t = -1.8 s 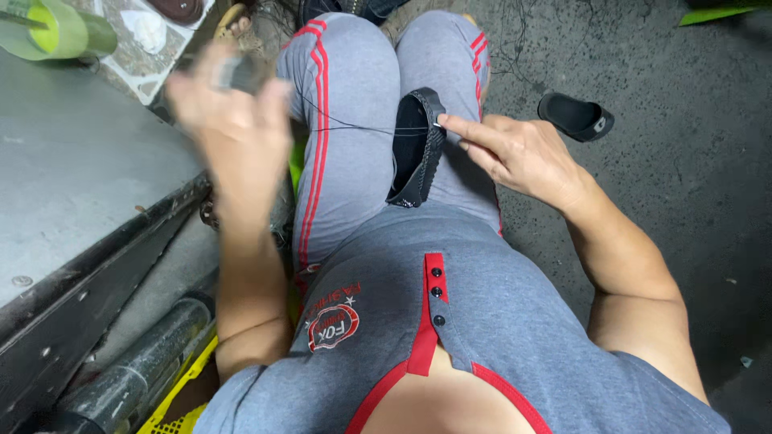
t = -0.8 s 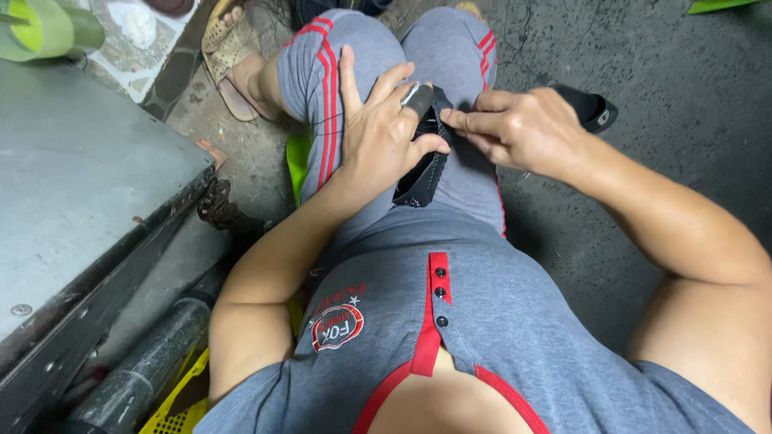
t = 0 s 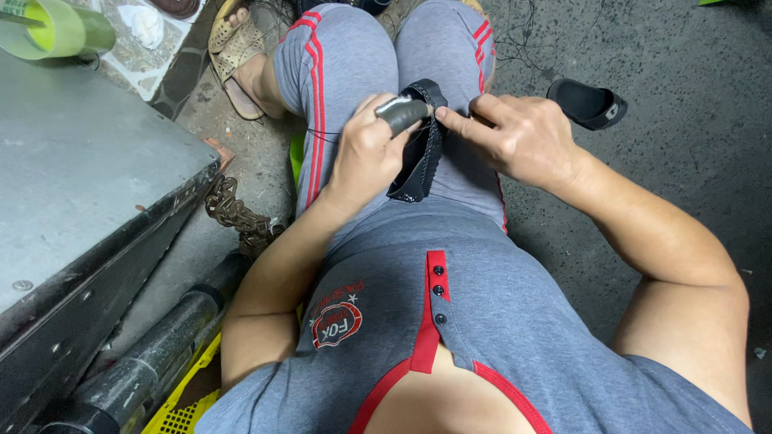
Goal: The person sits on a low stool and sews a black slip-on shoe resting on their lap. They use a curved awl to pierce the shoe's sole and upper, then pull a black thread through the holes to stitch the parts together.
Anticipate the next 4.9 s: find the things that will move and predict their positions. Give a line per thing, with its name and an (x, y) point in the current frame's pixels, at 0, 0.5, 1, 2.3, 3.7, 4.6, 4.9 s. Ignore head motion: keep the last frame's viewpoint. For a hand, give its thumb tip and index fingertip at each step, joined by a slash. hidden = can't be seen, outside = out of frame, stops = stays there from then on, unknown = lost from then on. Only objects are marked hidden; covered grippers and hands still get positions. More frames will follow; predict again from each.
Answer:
black slip-on shoe with stitched edge: (421, 142) (428, 142) (428, 142) (428, 142) (428, 142) (414, 147) (416, 119)
wooden-handled awl: (466, 121) (468, 124) (559, 101) (463, 151) (480, 93) (450, 104) (495, 128)
black thread: (328, 133) (338, 135) (461, 112) (341, 106) (414, 94) (402, 117) (395, 128)
left hand: (414, 117)/(420, 120) (415, 145)/(416, 152) (424, 106)/(430, 98) (411, 128)/(413, 136) (362, 2)/(375, 24) unknown
right hand: (471, 123)/(446, 116) (470, 125)/(443, 116) (566, 121)/(514, 99) (461, 173)/(451, 145) (448, 119)/(455, 117) (427, 114)/(421, 84) (466, 120)/(471, 86)

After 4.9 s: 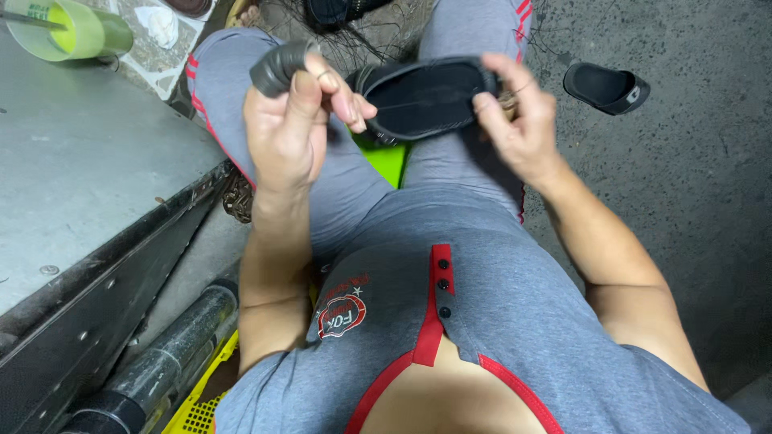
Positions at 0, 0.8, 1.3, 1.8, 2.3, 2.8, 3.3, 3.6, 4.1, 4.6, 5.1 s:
wooden-handled awl: (508, 106) (510, 146) (513, 123) (475, 134) (478, 132) (471, 118) (475, 123) (472, 129) (477, 126) (474, 120) (511, 137)
black thread: (404, 105) (375, 147) (365, 112) (334, 105) (334, 105) (334, 105) (330, 120) (332, 124) (336, 134) (335, 124) (333, 117)
left hand: (306, 77)/(327, 85) (343, 184)/(327, 184) (253, 43)/(252, 49) (438, 144)/(431, 82) (447, 131)/(444, 74) (448, 124)/(441, 69) (417, 139)/(402, 140) (433, 161)/(434, 148) (439, 158)/(441, 151) (428, 124)/(426, 109) (416, 107)/(416, 94)
right hand: (477, 99)/(482, 63) (481, 169)/(479, 161) (510, 133)/(499, 96) (478, 146)/(462, 115) (484, 146)/(462, 111) (487, 126)/(451, 107) (474, 129)/(452, 117) (477, 134)/(455, 122) (481, 130)/(456, 117) (474, 128)/(449, 115) (507, 157)/(494, 118)

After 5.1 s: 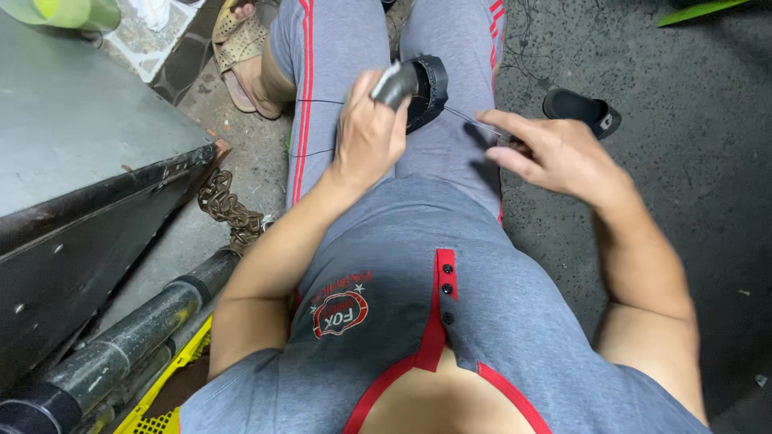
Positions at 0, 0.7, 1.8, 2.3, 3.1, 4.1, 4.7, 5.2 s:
black slip-on shoe with stitched edge: (426, 92) (426, 92) (426, 92) (426, 92) (426, 92) (415, 102) (415, 117) (422, 123)
wooden-handled awl: (497, 133) (454, 146) (472, 110) (468, 93) (506, 125) (472, 108) (463, 128) (461, 147)
black thread: (323, 102) (335, 101) (327, 95) (412, 74) (356, 98) (407, 105) (407, 105) (329, 116)
left hand: (406, 97)/(407, 83) (428, 118)/(427, 131) (422, 109)/(422, 103) outside (266, 48)/(267, 49) (435, 84)/(440, 64) (442, 113)/(434, 90) (411, 150)/(395, 157)
right hand: (493, 152)/(481, 113) (430, 149)/(433, 135) (446, 114)/(454, 119) (432, 106)/(442, 112) (501, 125)/(481, 91) (476, 122)/(448, 93) (462, 146)/(441, 121) (462, 155)/(443, 141)

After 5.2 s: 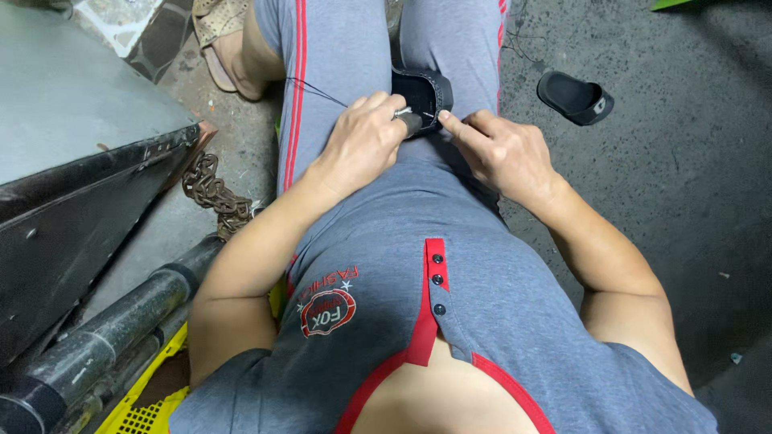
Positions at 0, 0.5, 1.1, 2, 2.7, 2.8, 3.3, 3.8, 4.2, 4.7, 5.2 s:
wooden-handled awl: (462, 127) (464, 130) (468, 131) (462, 131) (490, 139) (486, 134) (459, 147) (474, 136) (486, 127) (469, 118) (499, 113)
black thread: (323, 94) (326, 106) (324, 103) (322, 107) (345, 106) (348, 104) (340, 105) (341, 104) (338, 99) (422, 102) (338, 71)
left hand: (409, 131)/(392, 138) (421, 121)/(426, 120) (414, 119)/(417, 99) (422, 126)/(419, 93) (409, 133)/(404, 129) (415, 139)/(409, 133) (422, 131)/(422, 140) (404, 126)/(405, 125) (424, 134)/(391, 140) outside (431, 102)/(437, 132)
right hand: (462, 136)/(443, 120) (462, 133)/(445, 122) (465, 149)/(439, 118) (465, 146)/(440, 122) (458, 147)/(463, 127) (453, 138)/(456, 129) (450, 160)/(446, 138) (670, 90)/(655, 89) (472, 128)/(477, 105) (434, 132)/(436, 133) (459, 123)/(460, 116)

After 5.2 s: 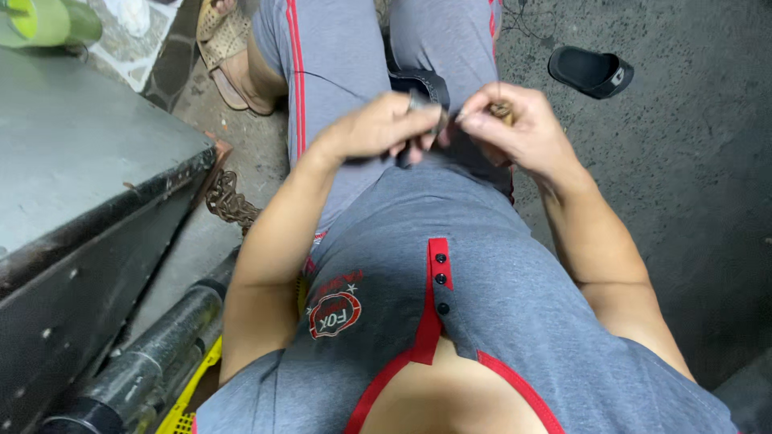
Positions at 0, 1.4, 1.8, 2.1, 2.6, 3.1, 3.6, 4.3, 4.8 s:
black slip-on shoe with stitched edge: (420, 92) (419, 108) (424, 100) stops
wooden-handled awl: (502, 110) (469, 116) (472, 117) (477, 116) (480, 119) (538, 129) (496, 136) (460, 140) (626, 108)
black thread: (338, 86) (313, 109) (321, 115) (324, 120) (330, 127) (463, 119) (354, 119) (343, 118) (463, 107)
left hand: (432, 106)/(442, 133) (443, 94)/(443, 75) (415, 143)/(397, 145) (421, 153)/(404, 162) (429, 132)/(430, 116) (425, 101)/(436, 83) (431, 138)/(429, 140) (419, 127)/(421, 128) (415, 122)/(410, 101)
right hand: (462, 124)/(463, 117) (470, 126)/(446, 106) (471, 124)/(451, 110) (473, 126)/(451, 112) (477, 126)/(449, 112) (550, 144)/(501, 113) (459, 140)/(457, 134) (460, 147)/(447, 131) (669, 5)/(623, 19)

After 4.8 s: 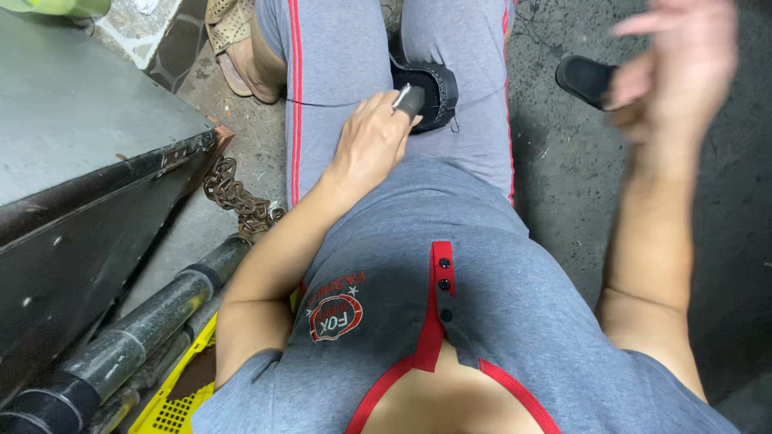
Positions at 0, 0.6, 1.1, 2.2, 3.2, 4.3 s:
black slip-on shoe with stitched edge: (428, 95) (428, 95) (428, 95) (425, 102) (437, 123) (436, 130)
wooden-handled awl: (627, 115) (487, 100) (486, 88) (485, 109) (477, 153) (535, 162)
black thread: (464, 105) (425, 85) (427, 79) (319, 79) (336, 95) (467, 150)
left hand: (415, 118)/(412, 96) outside outside (437, 90)/(437, 69) (433, 147)/(413, 143) (434, 148)/(432, 120)
right hand: (675, 11)/(629, 25) (452, 119)/(454, 121) (450, 109)/(456, 107) (488, 128)/(458, 99) (468, 159)/(457, 147) (528, 184)/(490, 153)

